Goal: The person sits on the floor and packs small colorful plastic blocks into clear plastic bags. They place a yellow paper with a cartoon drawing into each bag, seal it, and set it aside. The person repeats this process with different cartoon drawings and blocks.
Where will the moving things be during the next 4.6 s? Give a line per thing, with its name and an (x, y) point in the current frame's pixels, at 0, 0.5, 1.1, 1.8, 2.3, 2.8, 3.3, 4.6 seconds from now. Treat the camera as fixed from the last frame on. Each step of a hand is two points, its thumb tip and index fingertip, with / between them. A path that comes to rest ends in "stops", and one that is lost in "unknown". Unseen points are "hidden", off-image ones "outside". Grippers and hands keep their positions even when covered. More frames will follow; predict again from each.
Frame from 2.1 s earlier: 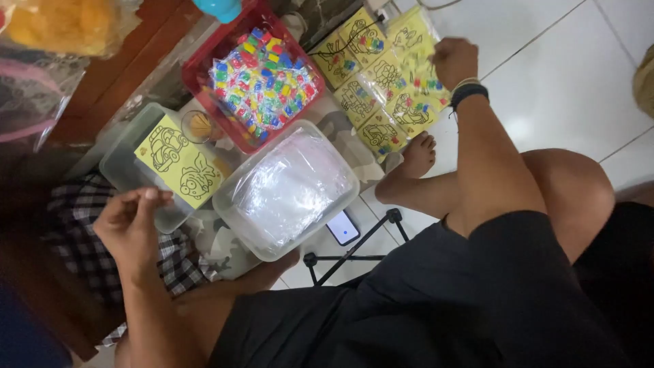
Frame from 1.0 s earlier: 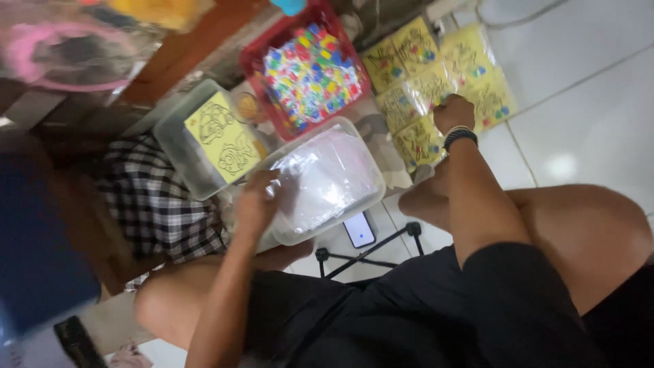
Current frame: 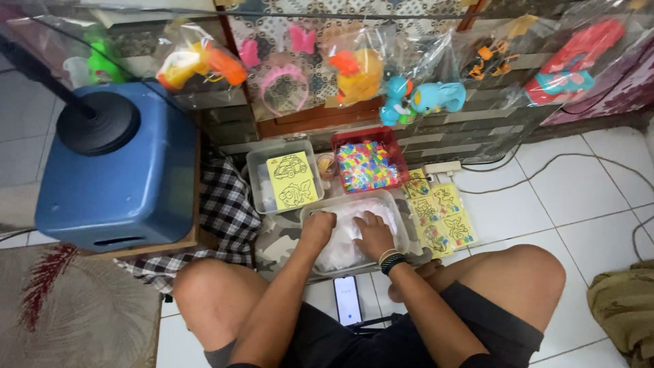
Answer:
clear plastic bag: hidden (341, 224) (344, 200) (370, 186) (337, 164) (345, 184) (353, 192) (272, 124)
left hand: (328, 222)/(331, 227) (334, 219)/(340, 222) (311, 203)/(315, 199) (338, 212)/(334, 193) (322, 170)/(321, 161) (346, 196)/(344, 167) (345, 190)/(346, 182) (272, 135)/(267, 132)
right hand: (354, 241)/(354, 219) (352, 228)/(348, 217) (369, 187)/(367, 185) (384, 168)/(383, 165) (359, 170)/(361, 165) (351, 168)/(350, 167) (352, 181)/(351, 162) (290, 198)/(288, 185)

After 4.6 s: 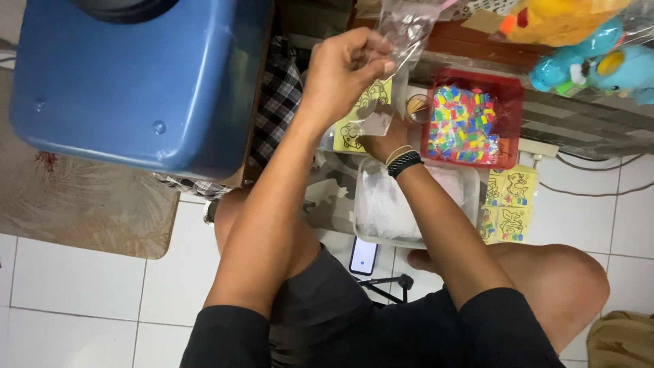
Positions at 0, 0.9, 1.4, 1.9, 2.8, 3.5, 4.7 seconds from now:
yellow fish drawing card: (354, 135) (367, 123) (524, 121) (542, 120) (528, 115) (463, 152) (446, 174)
clear plastic bag: (402, 46) (406, 44) (439, 73) (467, 154) (459, 158) (466, 146) (457, 159)
left hand: (393, 64)/(389, 56) (394, 65)/(392, 52) (423, 100)/(421, 90) (459, 164)/(466, 149) (462, 162)/(460, 156) (459, 157)/(460, 149) (461, 169)/(470, 142)
right hand: (357, 137)/(359, 119) (372, 132)/(377, 119) (528, 124)/(536, 120) (547, 126)/(566, 117) (523, 131)/(593, 92) (490, 140)/(499, 136) (480, 139)/(483, 131)

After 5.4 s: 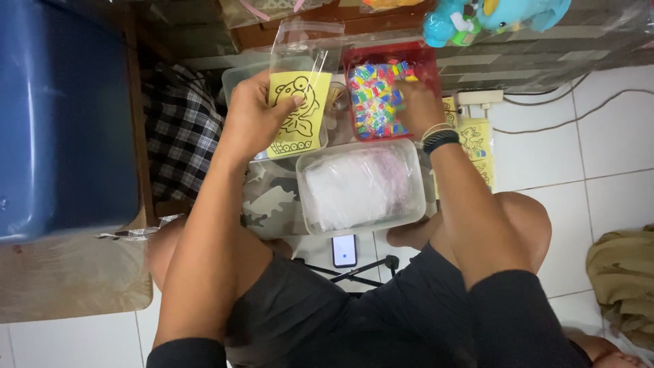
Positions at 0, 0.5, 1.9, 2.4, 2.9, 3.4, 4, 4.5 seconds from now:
yellow fish drawing card: (297, 105) (298, 107) (353, 144) (352, 142) (351, 141) (351, 132) (360, 128) (309, 90)
clear plastic bag: (302, 82) (302, 86) (361, 130) (360, 128) (361, 126) (360, 120) (367, 115) (311, 74)
strip of small colorful blocks: (399, 99) (408, 92) (373, 124) (368, 121) (363, 123) (356, 121) (359, 142) (312, 110)
left hand: (301, 97)/(302, 90) (299, 101)/(297, 91) (354, 144)/(356, 126) (353, 139)/(351, 130) (354, 137)/(352, 128) (357, 129)/(356, 118) (348, 127)/(352, 116) (294, 95)/(302, 85)
right hand: (402, 114)/(393, 85) (414, 89)/(407, 91) (376, 123)/(371, 115) (378, 110)/(378, 104) (379, 110)/(374, 109) (374, 118)/(380, 113) (384, 104)/(390, 109) (422, 80)/(417, 86)

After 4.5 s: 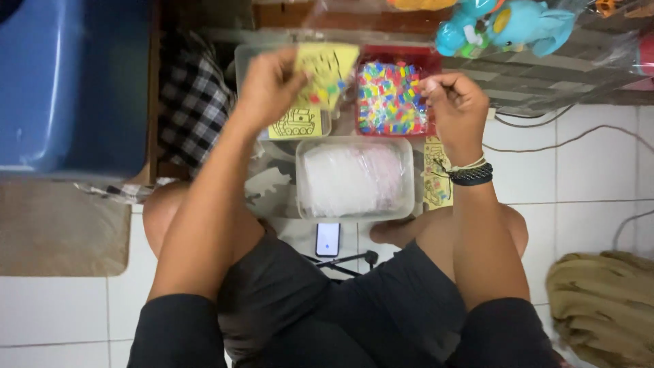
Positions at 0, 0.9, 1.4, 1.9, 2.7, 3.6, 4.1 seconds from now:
yellow fish drawing card: (324, 74) (301, 44) (303, 47) (303, 48) (362, 122) (372, 132) (365, 125)
clear plastic bag: (328, 58) (305, 28) (306, 29) (307, 32) (369, 113) (377, 121) (374, 113)
strip of small colorful blocks: (324, 93) (301, 69) (302, 73) (302, 74) (358, 136) (372, 149) (363, 140)
thin wooden stick: hidden hidden hidden (348, 87) (429, 91) (386, 107) hidden
left hand: (309, 75)/(317, 67) (287, 48)/(282, 49) (283, 52)/(291, 49) (284, 54)/(293, 47) (349, 121)/(351, 115) (367, 135)/(366, 127) (358, 121)/(360, 116)
right hand: (431, 81)/(426, 85) (342, 108)/(337, 108) (343, 99)/(338, 98) (353, 82)/(349, 77) (447, 83)/(465, 86) (382, 103)/(388, 99) (392, 111)/(394, 99)

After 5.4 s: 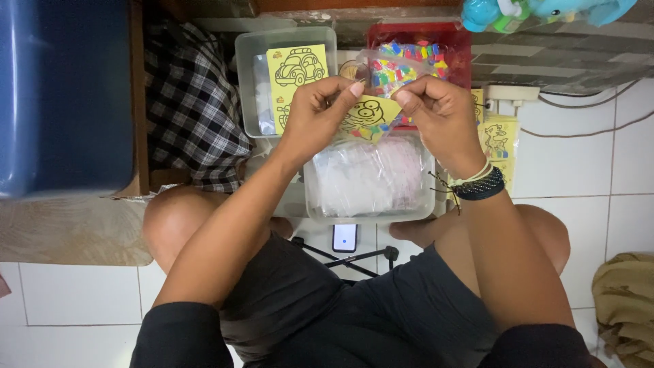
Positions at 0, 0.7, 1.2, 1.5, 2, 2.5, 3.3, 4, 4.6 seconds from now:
yellow fish drawing card: (368, 118) (376, 114) (366, 111) (364, 112) (363, 108) (371, 115) (443, 143) (552, 161) (476, 136)
clear plastic bag: (376, 103) (384, 95) (374, 98) (366, 106) (363, 106) (371, 114) (443, 143) (552, 161) (476, 136)
strip of small colorful blocks: (370, 132) (378, 132) (372, 125) (371, 124) (369, 121) (381, 133) (456, 151) (556, 174) (479, 149)
left hand: (360, 87)/(370, 93) (368, 106)/(372, 59) (359, 96)/(364, 73) (359, 99)/(364, 81) (355, 96)/(350, 96) (353, 96)/(328, 110) (373, 123)/(363, 135) (336, 118)/(332, 121) (346, 127)/(345, 122)
right hand: (398, 94)/(395, 98) (414, 78)/(406, 91) (392, 100)/(402, 60) (393, 99)/(391, 84) (395, 94)/(400, 102) (398, 106)/(408, 109) (473, 136)/(492, 146) (576, 157)/(576, 162) (489, 133)/(501, 131)

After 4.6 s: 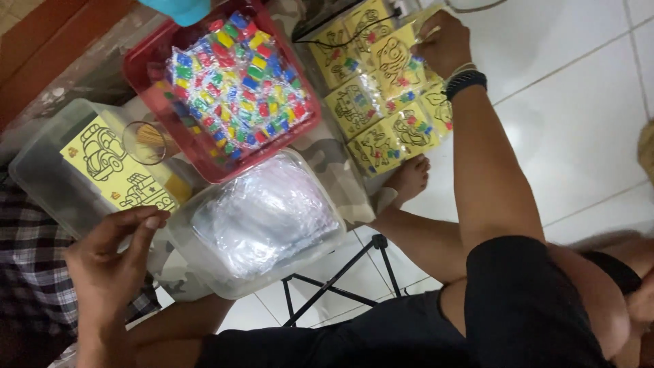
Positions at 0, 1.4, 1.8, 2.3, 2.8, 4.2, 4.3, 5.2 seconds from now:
yellow fish drawing card: (396, 59) (312, 48) (316, 49) (323, 52) (332, 55) (317, 54) (327, 64) (327, 64)
clear plastic bag: (396, 59) (312, 48) (316, 49) (323, 52) (332, 55) (317, 54) (327, 64) (327, 64)
strip of small colorful blocks: (408, 75) (350, 70) (349, 69) (352, 72) (368, 66) (355, 74) hidden hidden
left hand: (154, 219)/(153, 210) (148, 226)/(152, 220) (151, 225)/(154, 219) (155, 222)/(160, 217) (157, 221)/(162, 216) (174, 235)/(177, 225) (202, 240)/(203, 228) (237, 226)/(238, 223)
right hand: (412, 46)/(424, 37) (365, 39)/(367, 35) (366, 45)/(360, 41) (362, 41)/(359, 46) (378, 45)/(372, 48) (360, 48)/(364, 52) (356, 49)/(360, 49) (313, 112)/(298, 113)

